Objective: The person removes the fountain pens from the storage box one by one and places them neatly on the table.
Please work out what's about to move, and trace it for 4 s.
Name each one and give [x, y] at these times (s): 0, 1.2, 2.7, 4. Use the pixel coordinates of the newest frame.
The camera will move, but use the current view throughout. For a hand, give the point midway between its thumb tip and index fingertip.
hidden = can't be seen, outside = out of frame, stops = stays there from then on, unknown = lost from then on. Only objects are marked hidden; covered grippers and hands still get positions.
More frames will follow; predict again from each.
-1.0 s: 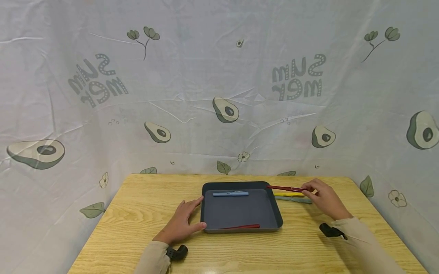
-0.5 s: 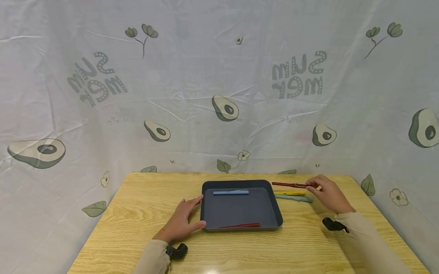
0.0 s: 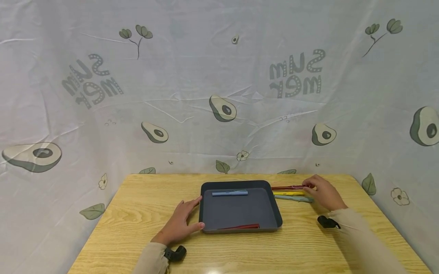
right hand: [307, 188] [305, 185] [281, 187] [255, 186]

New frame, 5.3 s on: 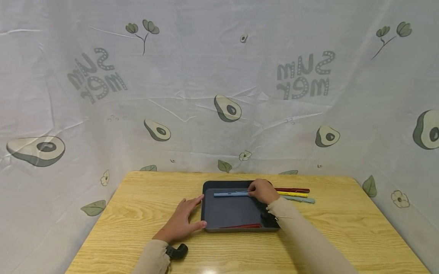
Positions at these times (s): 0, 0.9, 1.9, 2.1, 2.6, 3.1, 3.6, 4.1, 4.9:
light blue fountain pen: [232, 194] [230, 197] [232, 191] [233, 191] [240, 186] [251, 185] [261, 184] [274, 180] [284, 182]
right hand: [252, 194] [250, 195] [251, 190] [253, 189] [260, 187] [272, 185] [282, 185] [294, 182] [305, 184]

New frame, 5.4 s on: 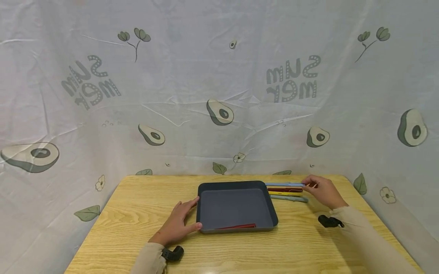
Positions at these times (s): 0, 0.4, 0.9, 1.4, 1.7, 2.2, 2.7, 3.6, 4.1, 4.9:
light blue fountain pen: [285, 185] [289, 194] [287, 197] [286, 196] [286, 196] [283, 198] stops
right hand: [306, 186] [308, 195] [306, 198] [304, 196] [304, 196] [297, 187] [285, 187] [270, 198] [255, 214] [254, 226]

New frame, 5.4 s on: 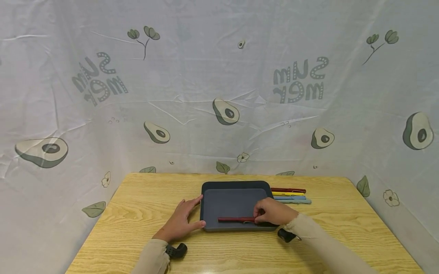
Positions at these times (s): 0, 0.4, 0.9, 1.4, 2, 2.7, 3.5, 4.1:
dark red fountain pen: [238, 219] [238, 217] [238, 210] [237, 207] [240, 203] [267, 200] [295, 203] [295, 212]
right hand: [259, 221] [257, 215] [257, 209] [257, 206] [259, 203] [289, 201] [320, 203] [314, 214]

